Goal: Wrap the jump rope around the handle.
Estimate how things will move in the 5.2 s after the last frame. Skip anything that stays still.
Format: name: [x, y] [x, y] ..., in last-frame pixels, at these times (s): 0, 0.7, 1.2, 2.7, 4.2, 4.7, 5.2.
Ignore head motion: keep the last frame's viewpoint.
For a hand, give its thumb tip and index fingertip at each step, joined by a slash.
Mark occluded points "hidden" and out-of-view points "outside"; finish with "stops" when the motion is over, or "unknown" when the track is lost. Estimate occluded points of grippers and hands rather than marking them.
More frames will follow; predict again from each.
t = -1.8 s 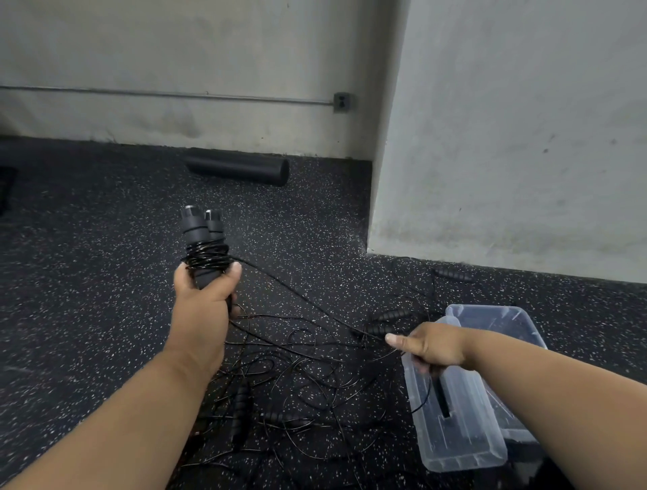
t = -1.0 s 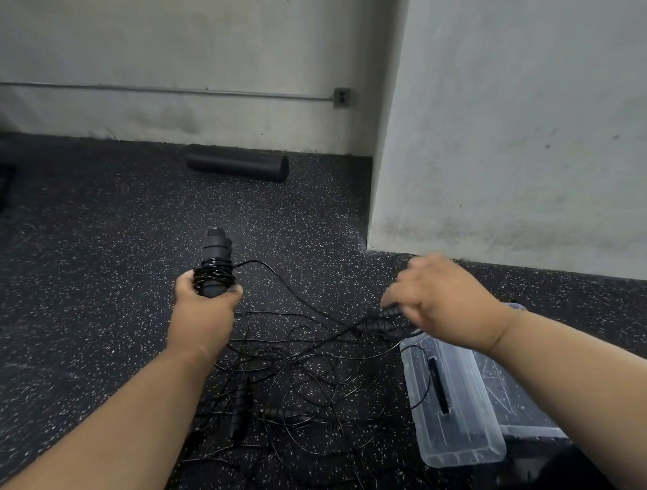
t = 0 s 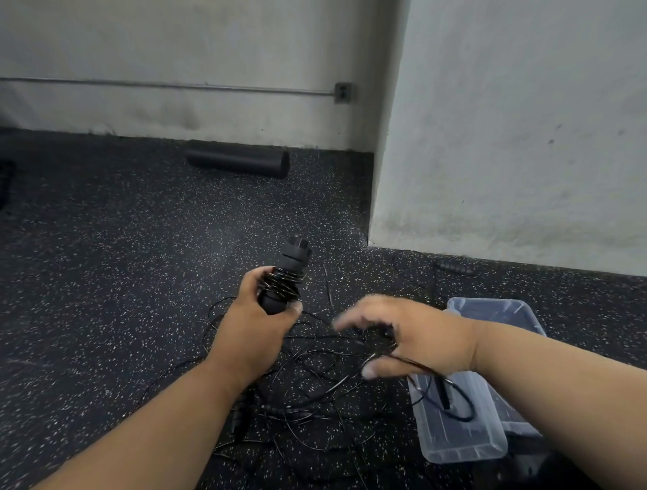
black jump rope: [282, 286] [306, 377] [364, 447] [348, 351] [295, 323] [263, 321] [282, 350]
left hand: [298, 301]/[278, 270] [295, 392]/[304, 357] [332, 453]/[362, 427] [354, 378]/[349, 307] [316, 340]/[312, 345] [283, 330]/[274, 330] [281, 370]/[271, 338]
right hand: [362, 369]/[331, 316] [392, 305]/[399, 300] [357, 272]/[359, 256] [350, 305]/[344, 293] [403, 240]/[384, 303] [382, 319]/[375, 342] [389, 330]/[372, 352]

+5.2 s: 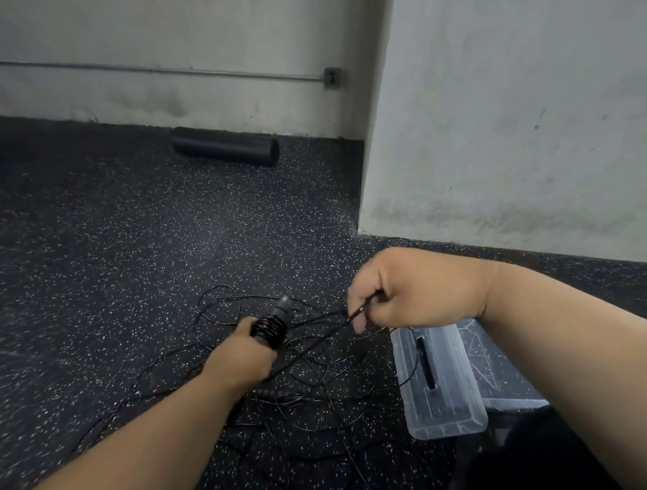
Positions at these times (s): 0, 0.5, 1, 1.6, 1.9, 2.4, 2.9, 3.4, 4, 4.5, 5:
black jump rope: [268, 331] [345, 447] [380, 437] [321, 320] [317, 328] [326, 329] [343, 330] [328, 323] [331, 328] [334, 337] [272, 294]
left hand: [269, 353]/[259, 322] [312, 451]/[333, 420] [371, 436]/[403, 407] [350, 356]/[338, 335] [348, 349]/[339, 348] [345, 353]/[338, 336] [350, 346]/[354, 329] [332, 319]/[341, 318] [333, 328]/[340, 327] [338, 343]/[339, 325] [282, 288]/[286, 290]
right hand: [371, 309]/[353, 330] [292, 324]/[271, 337] [307, 294]/[310, 287] [337, 296]/[337, 296] [351, 291]/[345, 297] [352, 327]/[341, 336] [358, 329]/[362, 340] [358, 328]/[333, 317] [382, 253]/[350, 279] [359, 330]/[356, 330] [358, 283]/[367, 329]

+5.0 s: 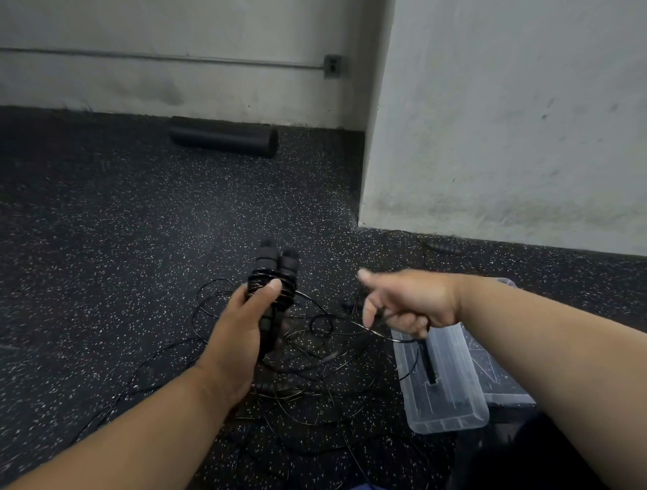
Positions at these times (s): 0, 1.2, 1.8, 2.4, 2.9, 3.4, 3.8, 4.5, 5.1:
black jump rope: [271, 290] [303, 301] [285, 310] [304, 343] [313, 345] [305, 331] [280, 297] [329, 391] [322, 329]
left hand: [281, 284]/[285, 286] [315, 299]/[313, 300] [304, 315]/[279, 295] [333, 351]/[305, 332] [337, 370]/[331, 326] [317, 345]/[322, 321] [264, 275]/[299, 288] [351, 412]/[344, 390] [325, 330]/[346, 321]
right hand: [360, 279]/[369, 326] [317, 339]/[312, 335] [330, 342]/[327, 345] [330, 335]/[321, 344] [349, 334]/[338, 324] [379, 354]/[331, 326] [348, 358]/[324, 347] [331, 316]/[355, 309] [321, 290]/[328, 291]

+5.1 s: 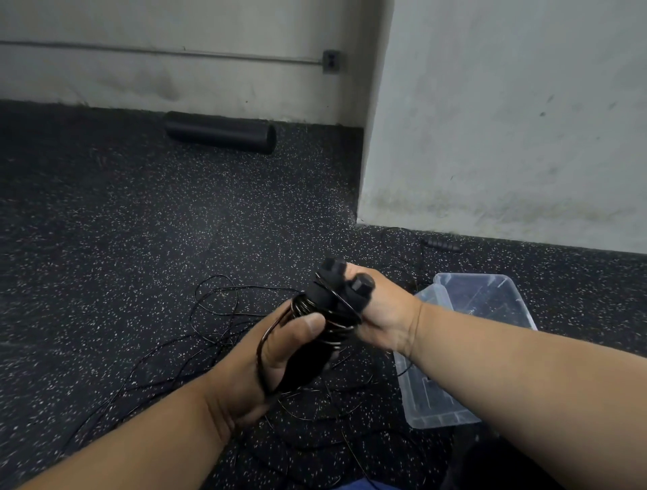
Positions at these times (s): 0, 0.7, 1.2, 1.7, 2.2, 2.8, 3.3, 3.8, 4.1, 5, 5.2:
black jump rope: [322, 323] [323, 318] [330, 339] [331, 335] [308, 308] [310, 310] [298, 307] [321, 346] [341, 372] [291, 311] [294, 312]
left hand: [325, 324]/[346, 315] [314, 296]/[346, 313] [329, 323]/[353, 338] [303, 309]/[349, 340] [291, 281]/[326, 289] [298, 285]/[323, 296] [301, 274]/[314, 298] [337, 329]/[337, 331] [371, 382]/[367, 381] [280, 281]/[296, 284] [288, 281]/[299, 282]
right hand: [320, 285]/[328, 286] [329, 282]/[319, 287] [337, 272]/[347, 278] [342, 281]/[343, 288] [339, 265]/[352, 270] [332, 273]/[349, 282] [319, 270]/[331, 278] [344, 232]/[369, 245] [309, 265]/[286, 262] [313, 281]/[322, 288] [322, 265]/[324, 270]

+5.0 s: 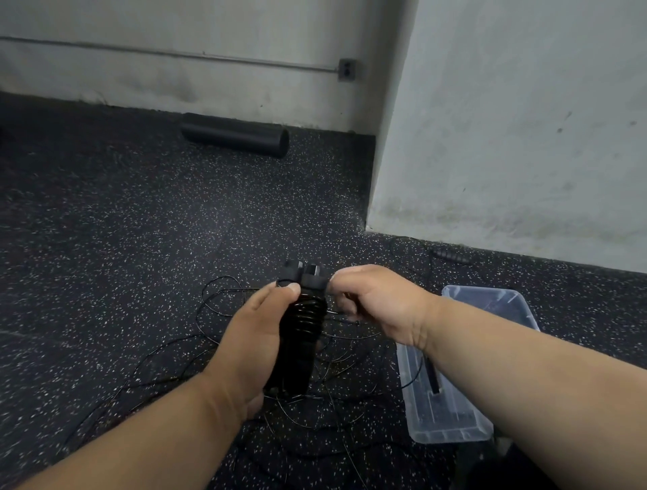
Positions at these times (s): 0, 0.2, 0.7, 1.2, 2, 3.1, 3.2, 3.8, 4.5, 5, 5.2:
black jump rope: [303, 318] [306, 319] [321, 329] [334, 349] [297, 308] [305, 373] [308, 382] [304, 446] [313, 326] [310, 339] [302, 333]
left hand: [294, 287]/[309, 291] [302, 288]/[312, 289] [317, 303]/[336, 309] [331, 320]/[347, 320] [287, 280]/[321, 297] [318, 346]/[327, 377] [324, 360]/[331, 396] [340, 439]/[343, 456] [313, 304]/[321, 292] [312, 313]/[318, 315] [299, 303]/[304, 309]
right hand: [326, 289]/[335, 296] [335, 273]/[338, 278] [344, 258]/[350, 279] [336, 294]/[332, 301] [331, 285]/[335, 300] [357, 351]/[353, 342] [364, 359]/[360, 349] [356, 426]/[347, 415] [331, 293]/[328, 285] [334, 328]/[334, 320] [326, 322]/[330, 315]

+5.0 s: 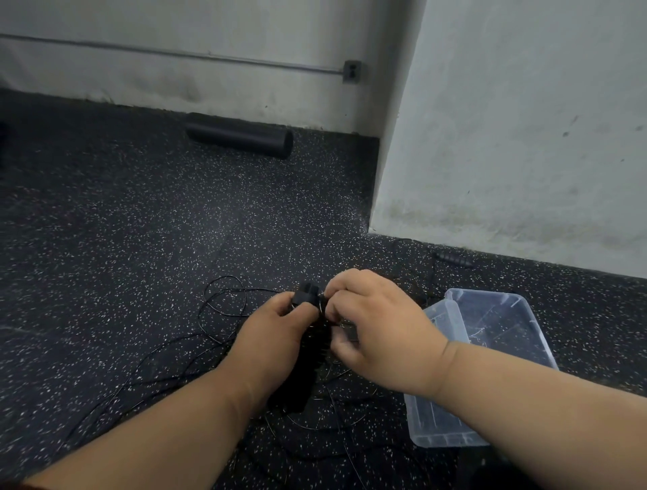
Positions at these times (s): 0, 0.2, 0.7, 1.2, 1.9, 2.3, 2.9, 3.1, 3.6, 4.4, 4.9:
black jump rope: [311, 338] [304, 333] [298, 326] [324, 327] [330, 326] [328, 322] [326, 329] [324, 333] [323, 332] [336, 333] [345, 330]
left hand: [314, 313]/[320, 315] [302, 303]/[306, 309] [307, 276]/[316, 282] [313, 285]/[327, 290] [328, 274]/[325, 301] [323, 262]/[327, 288] [313, 261]/[316, 293] [312, 264]/[313, 294] [313, 262]/[315, 288] [315, 270]/[323, 291] [349, 296]/[344, 286]
right hand: [337, 328]/[336, 320] [328, 322]/[332, 315] [318, 319]/[320, 308] [318, 289]/[327, 290] [338, 292]/[333, 282] [324, 284]/[324, 270] [315, 298]/[325, 285] [314, 304]/[331, 290] [317, 300]/[334, 294] [326, 287]/[328, 298] [351, 288]/[354, 299]

